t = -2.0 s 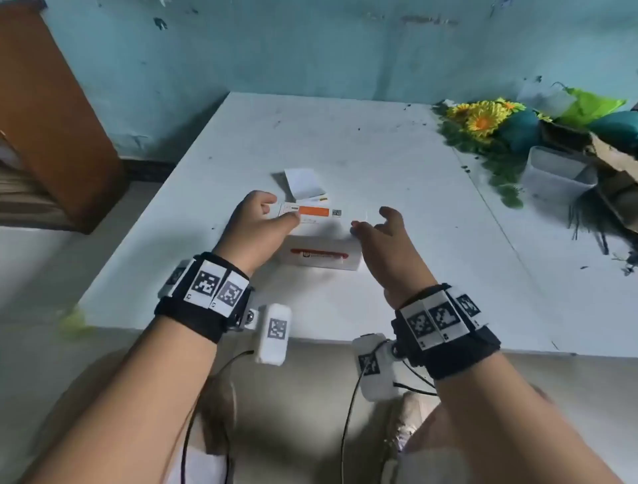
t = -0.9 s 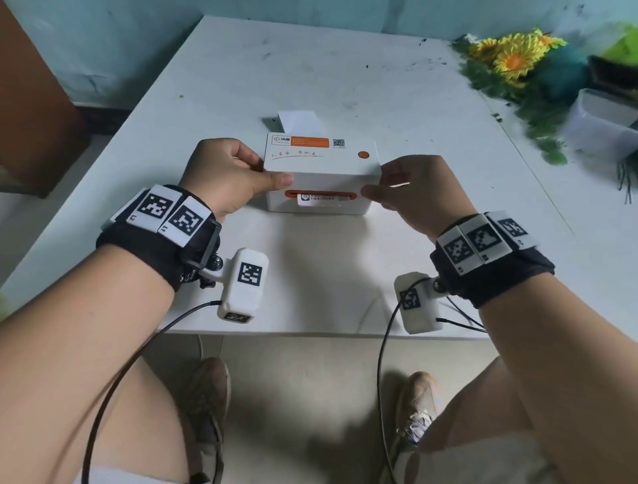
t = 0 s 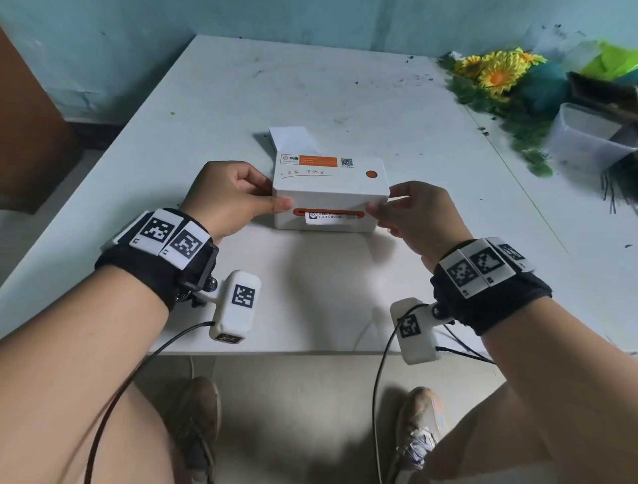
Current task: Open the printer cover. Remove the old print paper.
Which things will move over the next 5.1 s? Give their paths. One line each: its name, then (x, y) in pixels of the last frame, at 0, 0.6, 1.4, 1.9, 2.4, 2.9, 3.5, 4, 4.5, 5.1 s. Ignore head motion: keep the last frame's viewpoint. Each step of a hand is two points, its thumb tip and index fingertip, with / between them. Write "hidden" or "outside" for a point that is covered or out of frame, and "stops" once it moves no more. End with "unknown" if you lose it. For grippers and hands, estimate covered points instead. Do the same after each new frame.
white and orange label printer: (330, 192) (329, 191) (330, 190) (330, 192) (334, 194) (337, 199) (332, 189) (329, 186) (328, 181) (329, 175)
printed shipping label paper: (331, 218) (331, 218) (331, 218) (331, 218) (331, 218) (331, 218) (331, 218) (331, 218) (331, 218) (318, 212)
left hand: (288, 209)/(269, 196) (288, 209)/(271, 195) (292, 200)/(280, 188) (290, 197)/(279, 192) (290, 161)/(278, 169) (293, 143)/(277, 178) (283, 131)/(259, 170) (300, 144)/(265, 180) (312, 213)/(290, 178) (311, 217)/(297, 183)
right hand: (365, 203)/(383, 197) (369, 195)/(387, 189) (373, 197)/(388, 193) (368, 198)/(385, 196) (379, 174)/(392, 184) (382, 155)/(389, 167) (364, 200)/(385, 165) (352, 217)/(373, 176) (352, 210)/(371, 164) (311, 230)/(318, 205)

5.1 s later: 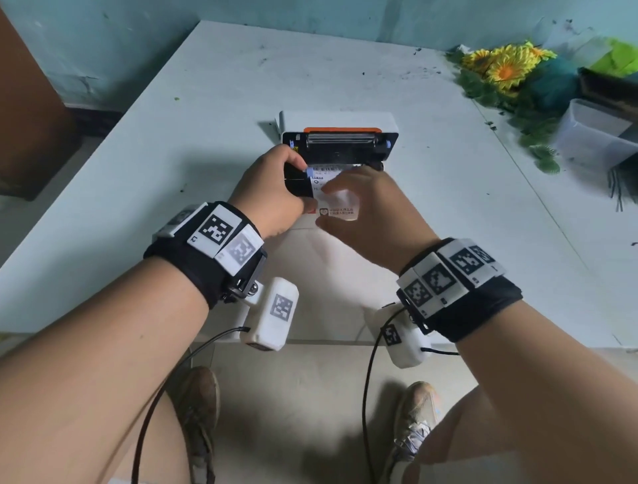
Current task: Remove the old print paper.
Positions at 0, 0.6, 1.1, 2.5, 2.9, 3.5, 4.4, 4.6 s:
white and orange label printer: (337, 164) (339, 158) (340, 158) (346, 175) (347, 174) (348, 172) (361, 170) (368, 170)
printed shipping label paper: (334, 194) (323, 181) (325, 180) (465, 136) (494, 121) (419, 217) (433, 194) (433, 194)
left hand: (317, 207)/(304, 172) (312, 202)/(304, 185) (315, 203)/(309, 183) (323, 203)/(320, 181) (319, 200)/(317, 179) (318, 196)/(318, 182) (295, 204)/(320, 180) (304, 201)/(322, 181)
right hand: (318, 219)/(326, 195) (349, 197)/(330, 197) (346, 196)/(329, 198) (480, 126)/(472, 127) (510, 124)/(493, 140) (400, 228)/(405, 227) (415, 97)/(398, 164) (392, 124)/(390, 168)

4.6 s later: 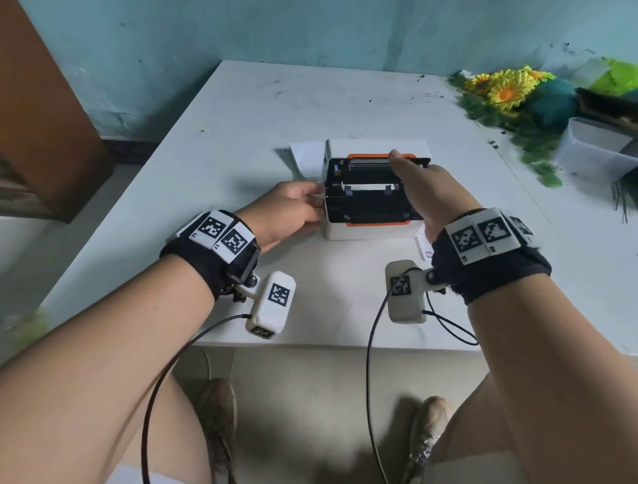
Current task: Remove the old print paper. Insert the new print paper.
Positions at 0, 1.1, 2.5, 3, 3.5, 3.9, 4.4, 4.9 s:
white and orange label printer: (374, 191) (369, 176) stops
folded white label paper strip: (308, 158) (313, 156) (314, 160) (313, 163) (311, 149) (313, 150) (311, 126) (307, 124)
left hand: (316, 219)/(332, 201) (308, 185)/(308, 169) (316, 179)/(308, 170) (304, 163)/(305, 162) (292, 134)/(291, 137) (314, 132)/(299, 137) (294, 147)/(289, 133) (289, 124)/(288, 135)
right hand: (393, 150)/(394, 188) (366, 202)/(354, 203) (360, 198)/(360, 203) (350, 194)/(359, 184) (347, 199)/(355, 191) (347, 200)/(357, 193) stops

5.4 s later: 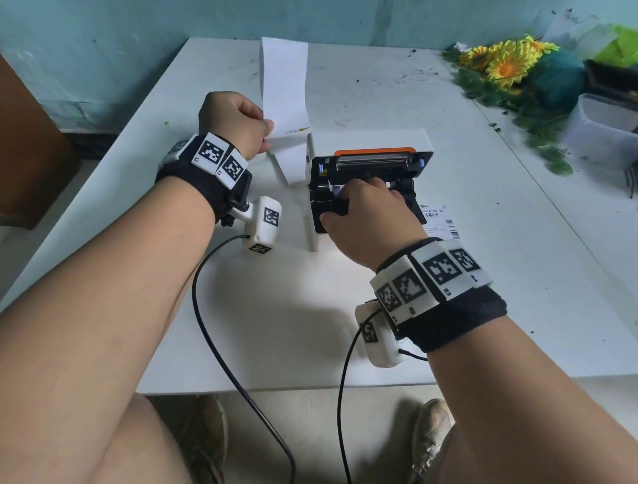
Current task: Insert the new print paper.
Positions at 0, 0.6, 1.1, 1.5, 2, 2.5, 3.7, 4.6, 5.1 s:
white and orange label printer: (365, 181) (365, 180) (351, 193) (351, 193) (351, 193) (351, 193) (367, 193) (324, 242) (324, 241)
folded white label paper strip: (286, 105) (282, 110) (299, 132) (301, 141) (310, 102) (324, 103) (297, 118) (284, 143) (315, 152)
left hand: (269, 130)/(263, 123) (271, 115)/(270, 121) (294, 144)/(290, 135) (292, 154)/(306, 144) (305, 133)/(313, 116) (310, 123)/(322, 110) (312, 136)/(306, 122) (266, 169)/(269, 159) (270, 150)/(298, 176)
right hand: (331, 211)/(340, 197) (327, 211)/(335, 201) (318, 114)/(317, 126) (328, 129)/(330, 123) (321, 134)/(334, 112) (338, 106)/(327, 98) (413, 137)/(401, 154) (364, 184)/(367, 184) (332, 193)/(337, 196)

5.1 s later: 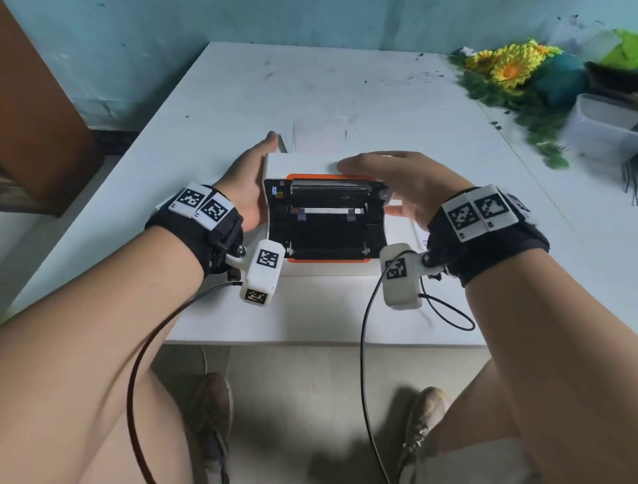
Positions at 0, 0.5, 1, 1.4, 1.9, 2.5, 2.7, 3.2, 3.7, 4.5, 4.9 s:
white and orange label printer: (326, 216) (327, 215) (326, 216) (331, 210) (336, 202) stops
folded white label paper strip: (320, 136) (321, 146) (312, 144) (338, 136) (338, 132) (337, 130) (337, 132) stops
left hand: (280, 134)/(305, 161) (284, 151)/(311, 173) (286, 154)/(300, 175) (298, 137)/(313, 157) (307, 137)/(315, 161) (309, 131)/(322, 161) (307, 133)/(322, 164) (305, 130)/(317, 171) (309, 131)/(322, 165) (320, 133)/(330, 158) (316, 130)/(324, 155)
right hand: (332, 168)/(339, 176) (352, 158)/(346, 167) (351, 158)/(343, 169) (357, 149)/(350, 155) (365, 141)/(358, 153) (360, 142)/(356, 153) (362, 139)/(359, 158) (364, 140)/(362, 161) (365, 140)/(365, 160) (375, 138)/(361, 160) (377, 134)/(363, 160)

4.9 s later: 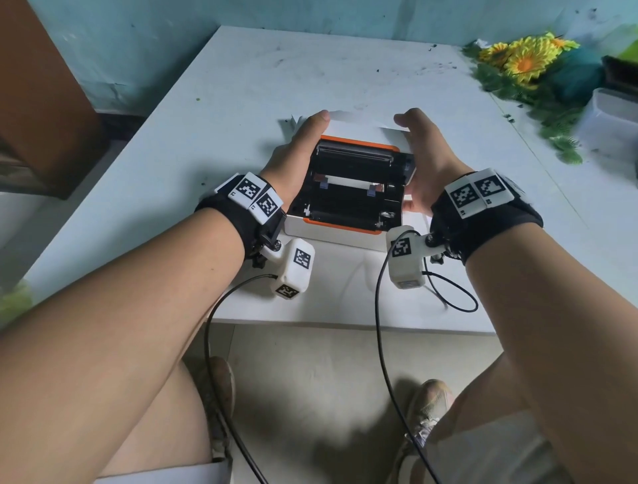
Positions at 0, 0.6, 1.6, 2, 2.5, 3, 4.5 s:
left hand: (333, 111)/(338, 140) (334, 112)/(328, 138) (329, 110)/(332, 150) (327, 111)/(333, 155) (329, 111)/(331, 151) (326, 110)/(332, 152) (327, 115)/(326, 151)
right hand: (393, 117)/(378, 145) (391, 133)/(384, 149) stops

